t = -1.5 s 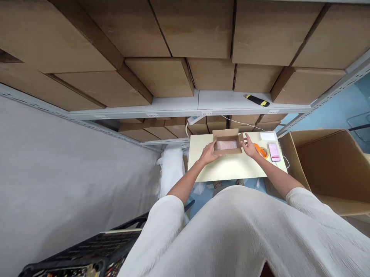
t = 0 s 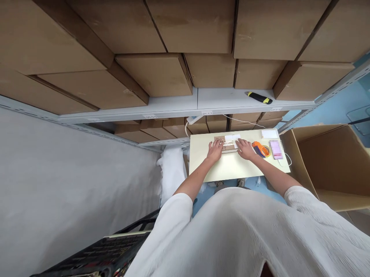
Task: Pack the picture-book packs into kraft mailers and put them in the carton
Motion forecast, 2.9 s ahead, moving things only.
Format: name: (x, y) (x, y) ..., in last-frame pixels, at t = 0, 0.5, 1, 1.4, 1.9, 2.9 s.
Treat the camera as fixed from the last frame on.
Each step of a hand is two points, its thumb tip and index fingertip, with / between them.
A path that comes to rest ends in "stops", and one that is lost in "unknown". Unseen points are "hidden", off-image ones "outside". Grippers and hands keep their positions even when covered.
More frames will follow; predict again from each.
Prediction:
orange and blue tape dispenser: (261, 149) (260, 148) (259, 149) (260, 147) (238, 137) (239, 137)
right hand: (238, 150)/(235, 141) (254, 151)/(254, 146) (260, 154)/(259, 152) (262, 150)/(261, 148) (242, 137)/(242, 138) (242, 128)/(245, 138)

